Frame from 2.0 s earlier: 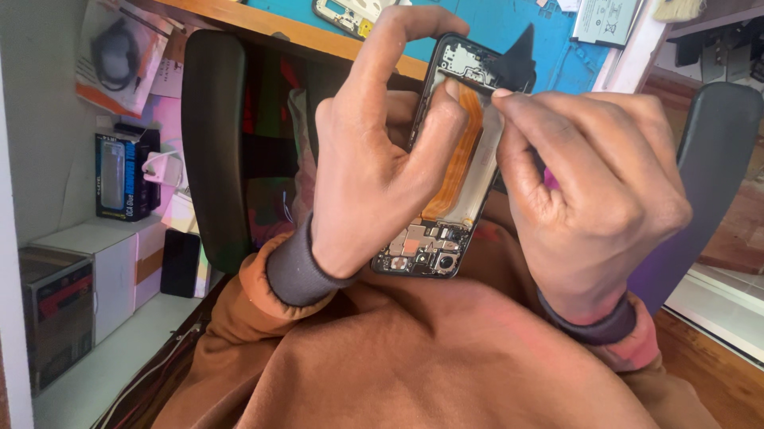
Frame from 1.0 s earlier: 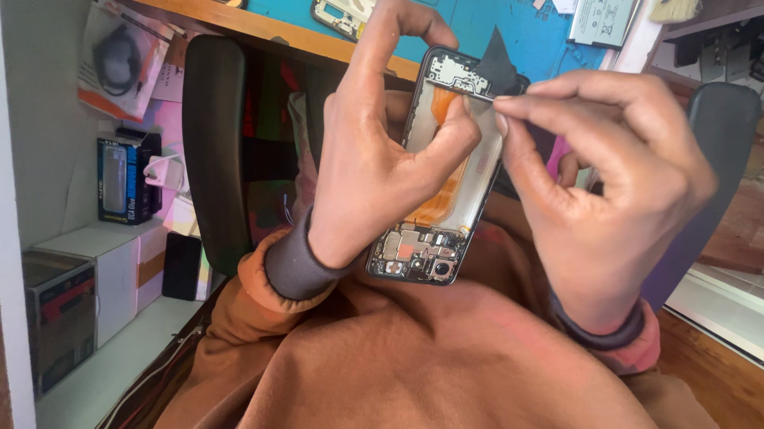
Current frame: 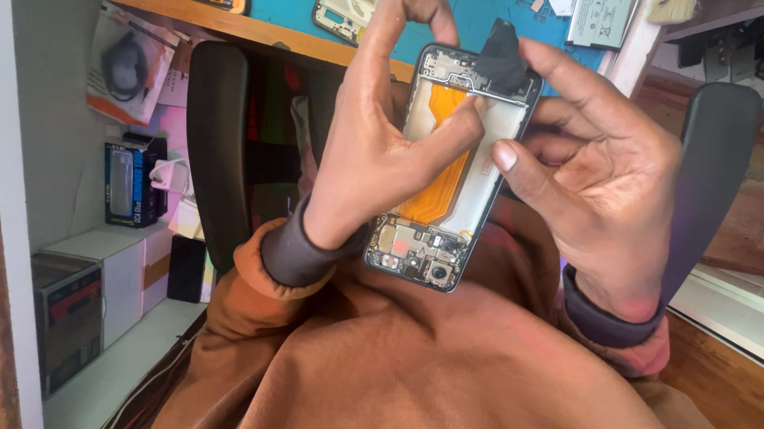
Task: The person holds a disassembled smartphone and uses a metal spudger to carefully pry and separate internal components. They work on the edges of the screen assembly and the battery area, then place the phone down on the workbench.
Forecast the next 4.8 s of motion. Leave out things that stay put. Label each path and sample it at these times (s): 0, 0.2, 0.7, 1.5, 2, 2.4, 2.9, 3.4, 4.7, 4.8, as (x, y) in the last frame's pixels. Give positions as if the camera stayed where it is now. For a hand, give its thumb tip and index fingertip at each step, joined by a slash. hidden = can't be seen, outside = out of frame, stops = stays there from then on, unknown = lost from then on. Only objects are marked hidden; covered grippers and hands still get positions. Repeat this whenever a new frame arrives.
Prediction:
opened smartphone with orange flex cable: (454, 168) (453, 167) (449, 167) (471, 210) (496, 223) (510, 221) (510, 214) (507, 220) (423, 237) (411, 233)
left hand: (474, 107)/(445, 41) (480, 113)/(468, 58) (498, 123)/(470, 63) (510, 125)/(531, 24) (476, 137)/(532, 9) (444, 152)/(528, 2) (446, 119)/outside (443, 142)/(557, 5) (406, 234)/(447, 25) (386, 217)/(409, 34)
right hand: (499, 150)/(534, 43) (497, 151)/(534, 43) (499, 151)/(531, 50) (525, 162)/(524, 79) (530, 165)/(532, 73) (546, 162)/(555, 60) (552, 161)/(564, 63) (551, 174)/(564, 69) (420, 196)/(407, 98) (402, 193)/(384, 109)

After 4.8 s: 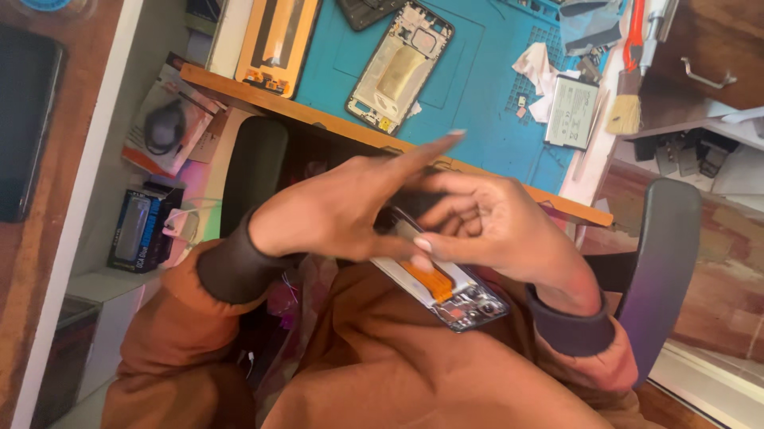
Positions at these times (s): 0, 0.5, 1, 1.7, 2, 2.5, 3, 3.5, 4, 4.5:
opened smartphone with orange flex cable: (434, 276) (400, 266) (341, 201) (432, 174) (408, 177) (389, 204) (362, 164) (365, 187) (389, 202) (403, 218)
empty purple phone midframe: (400, 67) (400, 69) (462, 81) (469, 130) (442, 130) (428, 138) (400, 104) (384, 98) (389, 109) (404, 120)
metal tweezers: hidden hidden hidden (616, 161) (608, 154) (598, 146) (545, 207) (519, 189) (508, 205) (501, 200)
left hand: (415, 262)/(442, 128) (367, 262)/(397, 227) (339, 210)/(357, 138) (427, 121)/(478, 130) (370, 121)/(431, 110) (321, 133)/(386, 94) (265, 113)/(319, 8) (258, 148)/(342, 93) (292, 184)/(393, 160) (314, 202)/(417, 189)
right hand: (428, 244)/(414, 177) (435, 49)/(455, 20) (508, 70)/(518, 39) (484, 99)/(480, 72) (606, 146)/(623, 128) (598, 160)/(604, 155) (596, 236)/(564, 212) (552, 226)/(527, 195) (529, 232)/(508, 199) (500, 214)/(497, 189)

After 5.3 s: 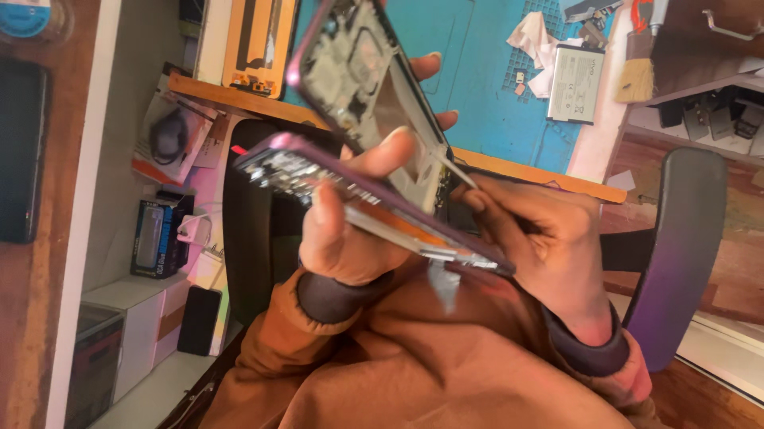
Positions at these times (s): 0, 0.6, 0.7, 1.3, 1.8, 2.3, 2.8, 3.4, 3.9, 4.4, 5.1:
opened smartphone with orange flex cable: (376, 212) (371, 238) (374, 241) (382, 236) (384, 227) (379, 221) (381, 224) (389, 250) (391, 254) (400, 256) (393, 248)
empty purple phone midframe: (382, 107) (374, 116) (376, 116) (388, 114) (390, 110) (378, 109) (381, 112) (397, 128) (395, 130) (399, 130) (392, 127)
metal tweezers: (469, 182) (475, 179) (475, 179) (470, 171) (468, 166) (456, 158) (469, 160) (458, 168) (456, 165) (454, 161) (451, 160)
left hand: (315, 201)/(399, 175) (304, 246)/(389, 222) (305, 252)/(396, 227) (328, 244)/(408, 213) (333, 235)/(415, 209) (323, 217)/(392, 191) (326, 231)/(408, 204) (364, 272)/(442, 251) (371, 274)/(442, 253) (371, 277)/(442, 255) (358, 266)/(429, 236)
right hand: (482, 195)/(472, 177) (485, 198)/(475, 178) (485, 198)/(476, 180) (465, 192)/(469, 169) (468, 177)/(463, 150) (459, 171)/(462, 158) (477, 172)/(471, 181) (460, 182)/(464, 183) (458, 175)/(460, 180) (454, 171)/(458, 169) (455, 163)/(457, 161)

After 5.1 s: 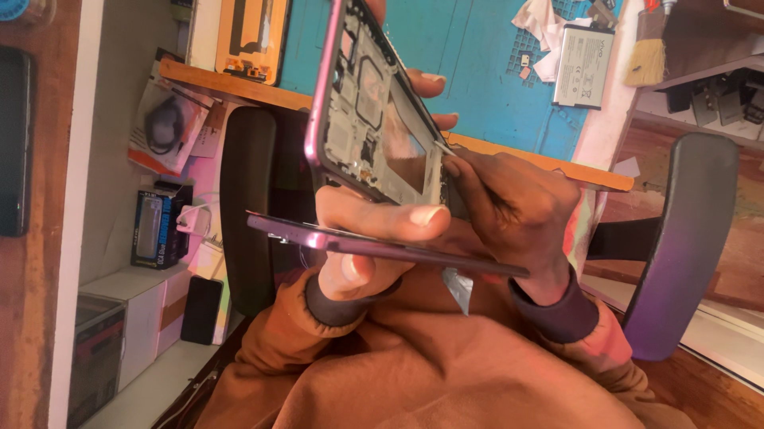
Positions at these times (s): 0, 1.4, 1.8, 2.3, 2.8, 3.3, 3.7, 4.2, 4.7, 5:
opened smartphone with orange flex cable: (384, 249) (379, 267) (387, 272) (381, 255) (385, 218) (374, 205) (374, 228) (375, 246) (385, 251) (386, 252)
empty purple phone midframe: (382, 119) (384, 130) (396, 137) (384, 129) (394, 102) (388, 100) (405, 120) (409, 126) (417, 130) (422, 128)
metal tweezers: (449, 151) (459, 156) (452, 154) (444, 162) (459, 196) (453, 196) (471, 114) (472, 119) (511, 135) (506, 141)
left hand: (347, 270)/(424, 236) (382, 291)/(430, 251) (429, 279)/(448, 183) (369, 275)/(437, 243) (347, 207)/(440, 175) (327, 178)/(419, 145) (338, 205)/(431, 191) (337, 230)/(437, 223) (363, 249)/(462, 193) (390, 261)/(474, 252)
right hand: (454, 155)/(456, 152) (460, 165)/(466, 162) (456, 175)/(459, 160) (455, 168)/(459, 169) (472, 167)/(464, 154) (440, 192)/(441, 153) (495, 125)/(489, 106) (500, 135)/(507, 120) (507, 140)/(494, 121) (504, 154)/(486, 128)

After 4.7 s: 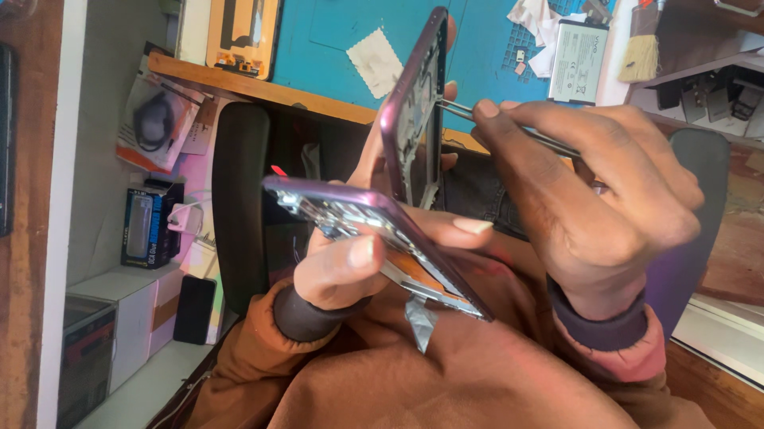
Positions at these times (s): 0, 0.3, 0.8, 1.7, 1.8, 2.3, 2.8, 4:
opened smartphone with orange flex cable: (384, 248) (386, 249) (390, 251) (386, 244) (386, 246) (389, 247) (397, 237) (393, 235)
empty purple phone midframe: (417, 122) (423, 119) (427, 120) (415, 112) (414, 112) (420, 112) (431, 105) (418, 106)
metal tweezers: (513, 127) (508, 134) (509, 129) (459, 116) (459, 112) (496, 126) (446, 108) (442, 171)
left hand: (362, 246)/(463, 188) (391, 258)/(476, 249) (391, 261)/(475, 256) (436, 252)/(471, 241) (448, 254)/(472, 241) (430, 249)/(474, 232) (410, 241)/(422, 59) (397, 206)/(436, 79)
right hand: (508, 133)/(496, 113) (505, 148)/(487, 120) (505, 129)/(495, 114) (494, 139)/(489, 116) (492, 138)/(488, 113) (496, 136)/(475, 99) (489, 149)/(468, 93) (459, 139)/(441, 105)

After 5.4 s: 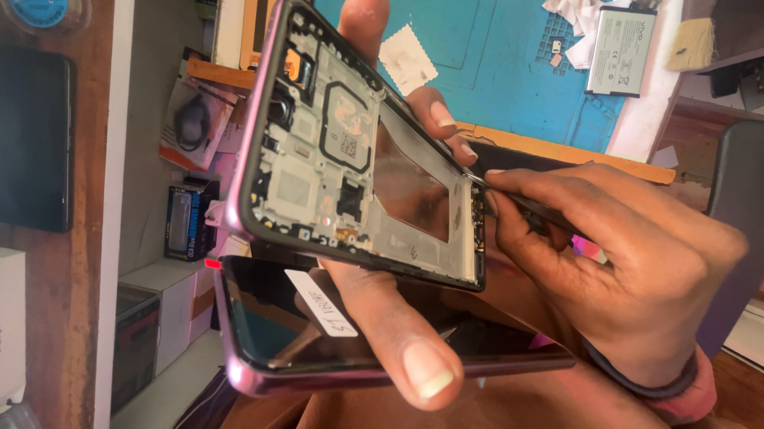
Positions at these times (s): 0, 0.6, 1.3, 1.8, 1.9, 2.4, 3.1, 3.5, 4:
opened smartphone with orange flex cable: (376, 328) (368, 286) (411, 106) (403, 105) (400, 106) (408, 130) (407, 135) (399, 128) (395, 129)
empty purple phone midframe: (370, 167) (363, 148) (431, 27) (424, 30) (421, 31) (432, 50) (428, 55) (421, 48) (423, 49)
metal tweezers: (525, 204) (525, 201) (528, 134) (514, 133) (513, 133) (528, 139) (516, 136) (517, 139) (492, 122)
left hand: (282, 276)/(373, 145) (290, 235)/(374, 136) (348, 62)/(419, 18) (335, 62)/(402, 23) (330, 65)/(396, 22) (344, 96)/(422, 72) (341, 100)/(415, 69) (337, 86)/(419, 49) (329, 92)/(407, 57)
right hand: (486, 197)/(509, 166) (492, 179)/(505, 158) (498, 112)/(502, 97) (489, 114)/(493, 98) (488, 113)/(493, 99) (500, 118)/(508, 103) (495, 120)/(501, 107) stops

